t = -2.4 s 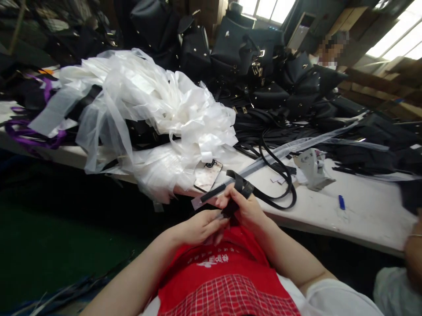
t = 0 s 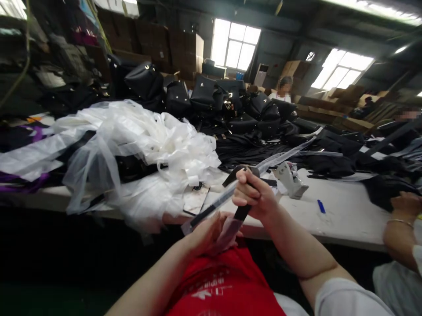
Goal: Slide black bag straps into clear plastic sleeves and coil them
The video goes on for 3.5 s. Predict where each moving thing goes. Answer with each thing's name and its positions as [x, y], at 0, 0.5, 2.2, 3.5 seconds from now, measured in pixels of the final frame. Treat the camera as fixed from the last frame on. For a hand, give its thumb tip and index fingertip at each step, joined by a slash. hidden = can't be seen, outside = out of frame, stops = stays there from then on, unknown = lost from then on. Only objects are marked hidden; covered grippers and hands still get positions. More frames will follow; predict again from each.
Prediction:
black bag strap: [244, 207] [246, 209] [250, 186] [359, 46]
black bag strap: [242, 212] [244, 213] [247, 193] [338, 79]
clear plastic sleeve: [226, 235] [227, 235] hidden [262, 194]
left hand: [225, 211]/[240, 225] [230, 220]/[237, 242] unknown
right hand: [245, 170]/[243, 181] [248, 170]/[252, 180] [260, 151]/[251, 166] unknown

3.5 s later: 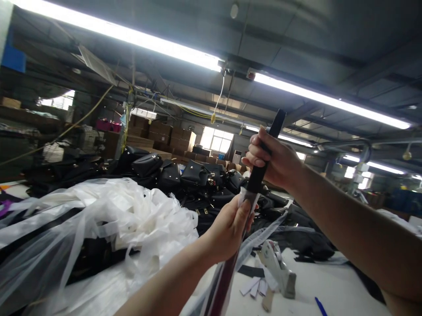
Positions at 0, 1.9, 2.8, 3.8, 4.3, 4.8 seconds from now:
black bag strap: [247, 202] [238, 224] [217, 249] [180, 308] [177, 261] [174, 270]
black bag strap: [244, 211] [236, 233] [221, 254] [263, 210] [236, 232] [226, 280]
clear plastic sleeve: [226, 272] [217, 281] [202, 308] [182, 302] [176, 300] [179, 297]
left hand: [251, 200]/[256, 213] [244, 221]/[244, 233] [241, 214]/[243, 228] outside [191, 270]/[178, 283] [182, 251]/[179, 269]
right hand: [258, 123]/[258, 144] [247, 175]/[247, 183] [243, 192]/[238, 201] [305, 166]/[305, 167] [287, 186]/[281, 187] [265, 218]/[265, 214]

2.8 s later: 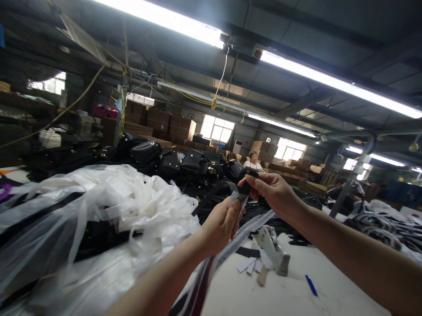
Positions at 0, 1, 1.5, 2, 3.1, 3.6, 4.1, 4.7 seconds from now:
black bag strap: [216, 233] [181, 282] [178, 242] [175, 250] [155, 256] [168, 240] [165, 260] [187, 266]
black bag strap: [221, 237] [267, 198] [233, 221] [220, 271] hidden hidden hidden hidden
clear plastic sleeve: [201, 285] [182, 278] [177, 276] [180, 273] outside [137, 315] outside [177, 292]
left hand: [241, 200]/[243, 213] outside [191, 251]/[179, 261] [183, 233]/[180, 249] [166, 234]/[172, 252] [183, 214]/[188, 232] [200, 198]/[203, 217] [224, 182]/[222, 199]
right hand: [245, 177]/[239, 186] [308, 154]/[309, 155] [288, 175]/[281, 175] [263, 205]/[263, 201] [177, 173]/[158, 191] [194, 153]/[175, 169] [205, 153]/[182, 166] [215, 144]/[184, 174]

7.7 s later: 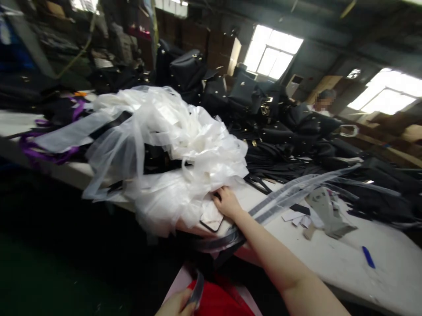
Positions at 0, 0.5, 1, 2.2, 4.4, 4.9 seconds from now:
black bag strap: [198, 288] [204, 285] [211, 282] outside hidden [248, 262]
clear plastic sleeve: [198, 288] [204, 285] [211, 282] outside hidden [248, 262]
right hand: [214, 197]/[212, 193] [210, 198]/[210, 190] [214, 282]/[198, 262] [226, 306]/[212, 289] unknown

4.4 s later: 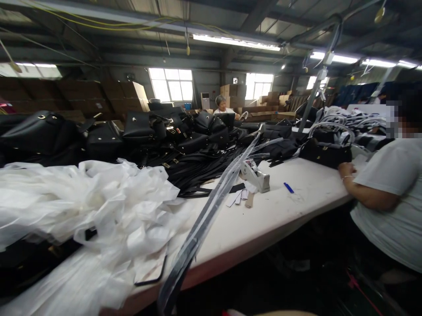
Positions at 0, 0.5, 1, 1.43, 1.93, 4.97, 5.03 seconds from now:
black bag strap: hidden [171, 295] outside outside outside hidden outside
clear plastic sleeve: hidden [171, 295] outside outside outside hidden outside

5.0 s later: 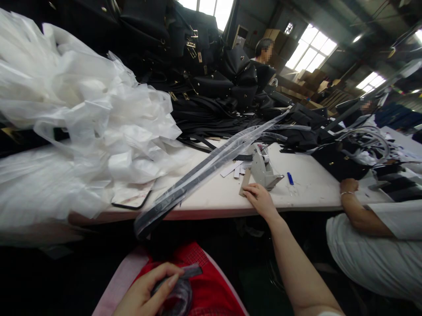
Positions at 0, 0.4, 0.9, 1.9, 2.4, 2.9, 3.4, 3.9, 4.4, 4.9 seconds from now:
black bag strap: [177, 293] [170, 305] [170, 302] [173, 296] [159, 312] [160, 307] [159, 305] [160, 304] [161, 303] [164, 309]
clear plastic sleeve: [177, 293] [170, 305] [170, 302] [173, 296] [159, 312] [160, 307] [159, 305] [160, 304] [161, 303] [164, 309]
white paper strip: [228, 169] [228, 169] [228, 169] [228, 169] [225, 170] [210, 191] [210, 191] [220, 180] [225, 183] [204, 261]
left hand: [180, 275]/[186, 279] [179, 277]/[184, 280] [179, 276]/[184, 279] [177, 279]/[182, 281] [168, 284]/[176, 284] [169, 279]/[176, 283] [169, 277]/[176, 280] [170, 276]/[176, 282] [171, 276]/[177, 281] [167, 275]/[179, 278]
right hand: [244, 192]/[243, 190] [243, 194]/[242, 186] [248, 192]/[243, 188] [233, 179]/[232, 173] [225, 178]/[222, 175] [213, 206]/[211, 202] [213, 208]/[210, 203] [226, 196]/[225, 196] [223, 197]/[224, 199] [215, 260]/[214, 246]

